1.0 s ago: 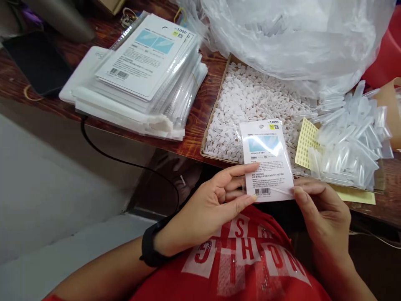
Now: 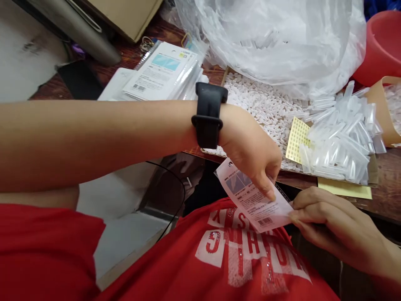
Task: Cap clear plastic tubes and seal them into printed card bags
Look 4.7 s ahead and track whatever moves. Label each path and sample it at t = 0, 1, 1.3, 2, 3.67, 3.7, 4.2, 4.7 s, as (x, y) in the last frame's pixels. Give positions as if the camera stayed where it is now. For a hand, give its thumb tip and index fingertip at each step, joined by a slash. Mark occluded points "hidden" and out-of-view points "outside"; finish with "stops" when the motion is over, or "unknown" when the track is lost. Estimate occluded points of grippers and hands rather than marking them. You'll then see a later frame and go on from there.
printed card bag: (254, 194) (256, 201) (259, 202) (287, 164) (279, 191) (281, 194) (297, 206) (293, 208)
left hand: (289, 171)/(289, 165) (274, 193)/(254, 203) (273, 190)/(254, 204) (285, 178)/(285, 156) (296, 232)/(278, 195) (296, 232)/(278, 195) (301, 226)/(295, 205) (302, 233)/(298, 210)
right hand: (295, 224)/(292, 228) (288, 197)/(293, 203) (287, 198)/(293, 202) (319, 188)/(320, 201) (309, 227)/(304, 192) (313, 227)/(305, 193) (326, 240)/(329, 220) (311, 235)/(312, 206)

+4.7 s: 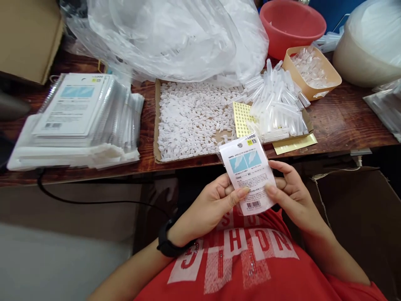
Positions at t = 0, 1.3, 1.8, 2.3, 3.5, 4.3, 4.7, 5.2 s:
clear plastic tube: hidden hidden hidden hidden (184, 111) (203, 120) (203, 124) (212, 124)
small white nozzle tip: hidden hidden hidden hidden (209, 95) (212, 109) (212, 112) (222, 113)
left hand: (254, 188)/(255, 174) (234, 198)/(242, 184) (153, 41)/(162, 54) (181, 55)/(178, 47) (175, 108)/(195, 107) (193, 119)/(210, 119) (199, 128)/(214, 120) (207, 130)/(223, 126)

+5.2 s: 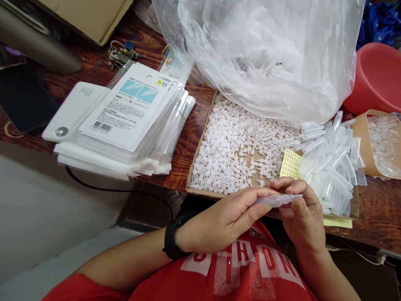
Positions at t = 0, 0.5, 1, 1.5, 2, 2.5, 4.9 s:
clear plastic tube: (274, 200) (272, 206) (283, 196) hidden hidden hidden (271, 219)
clear plastic tube: hidden hidden hidden hidden (277, 137) (231, 175) (260, 196)
small white nozzle tip: (293, 197) hidden hidden hidden hidden hidden (285, 227)
small white nozzle tip: hidden hidden hidden hidden hidden (267, 158) (275, 191)
left hand: (269, 210)/(282, 202) (269, 217)/(280, 210) (276, 201)/(286, 189) (293, 146)/(287, 139) (280, 145)/(276, 138) (249, 182)/(243, 187) (280, 205)/(256, 212)
right hand: (294, 200)/(289, 191) (291, 209)/(287, 206) (295, 197)/(292, 192) (261, 187)/(247, 179) (251, 176)/(245, 173) (268, 169)/(263, 160) (385, 128)/(375, 120)

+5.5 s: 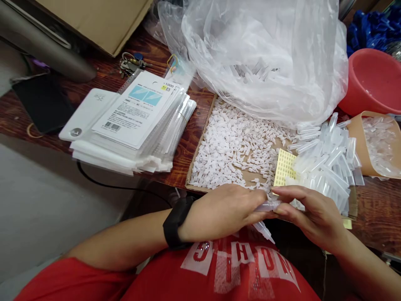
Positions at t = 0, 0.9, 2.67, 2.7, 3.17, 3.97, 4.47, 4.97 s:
clear plastic tube: (263, 230) (263, 232) (253, 191) (254, 191) (264, 197) (259, 201) (257, 205) (261, 204)
clear plastic tube: (264, 207) (270, 210) (266, 190) (266, 190) (278, 202) (275, 207) (262, 209) (259, 211)
small white nozzle tip: (273, 241) (272, 243) (265, 181) (266, 181) (278, 191) hidden hidden hidden
clear plastic cap: (275, 203) (283, 211) (273, 189) (273, 189) (288, 201) (287, 209) (275, 210) (273, 215)
clear plastic cap: hidden hidden hidden hidden (309, 187) (276, 202) (274, 204) (272, 205)
left hand: (274, 213)/(256, 212) (269, 219)/(252, 220) (276, 198)/(264, 206) (276, 198)/(264, 206) (286, 210)/(276, 208) (267, 213)/(267, 204) (261, 211)/(270, 205) (255, 204)/(267, 201)
right hand: (280, 206)/(271, 193) (273, 221)/(278, 209) (370, 148)/(377, 134) (373, 146)/(382, 132) (304, 198)/(313, 176) (270, 214)/(280, 204) (276, 211)/(277, 214) (270, 212)/(273, 213)

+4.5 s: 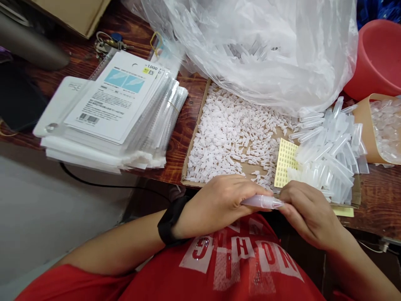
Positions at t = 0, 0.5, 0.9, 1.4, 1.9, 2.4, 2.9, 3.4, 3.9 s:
printed card bag: (113, 96) (113, 96) (113, 96) (113, 96) (109, 97) (52, 48) (159, 84) (242, 128) (241, 141)
clear plastic tube: (258, 199) (262, 197) (244, 158) (232, 153) (252, 159) (247, 164) (253, 175) hidden hidden
clear plastic tube: (263, 203) (261, 206) (255, 159) (239, 145) (259, 150) (254, 155) (265, 166) (278, 175) hidden
left hand: (263, 205)/(272, 198) (256, 199)/(269, 195) (263, 164)/(260, 173) (250, 148)/(253, 156) (107, 84)/(75, 76) (10, 23)/(47, 54) (149, 90)/(163, 84) (241, 138)/(244, 134) (243, 146)/(247, 144)
right hand: (279, 204)/(279, 207) (272, 206)/(276, 207) (281, 180)/(277, 191) (249, 172)/(249, 154) (266, 167)/(267, 157) (261, 168)/(262, 158) (272, 184)/(276, 170) (270, 181)/(280, 166) (272, 183)/(296, 166)

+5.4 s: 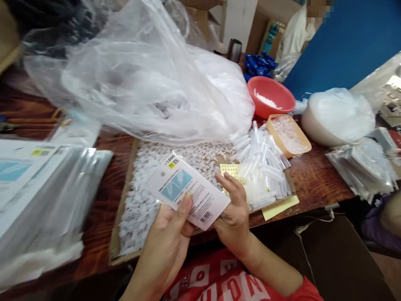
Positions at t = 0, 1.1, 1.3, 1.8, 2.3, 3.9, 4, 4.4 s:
printed card bag: (188, 191) (194, 201) (191, 196) (199, 193) (195, 179) (188, 180) (192, 179) (198, 195)
white adhesive backing strip: hidden hidden (197, 258) (200, 248) (206, 234) hidden hidden hidden
left hand: (197, 190)/(191, 177) (195, 205)/(202, 191) (191, 202)/(200, 186) (186, 212)/(172, 178) (195, 212)/(207, 189) (188, 202)/(195, 187) (191, 202)/(197, 187) (188, 215)/(200, 194)
right hand: (206, 208)/(204, 204) (212, 234)/(201, 210) (214, 227)/(203, 208) (223, 221)/(223, 190) (214, 230)/(208, 228) unknown

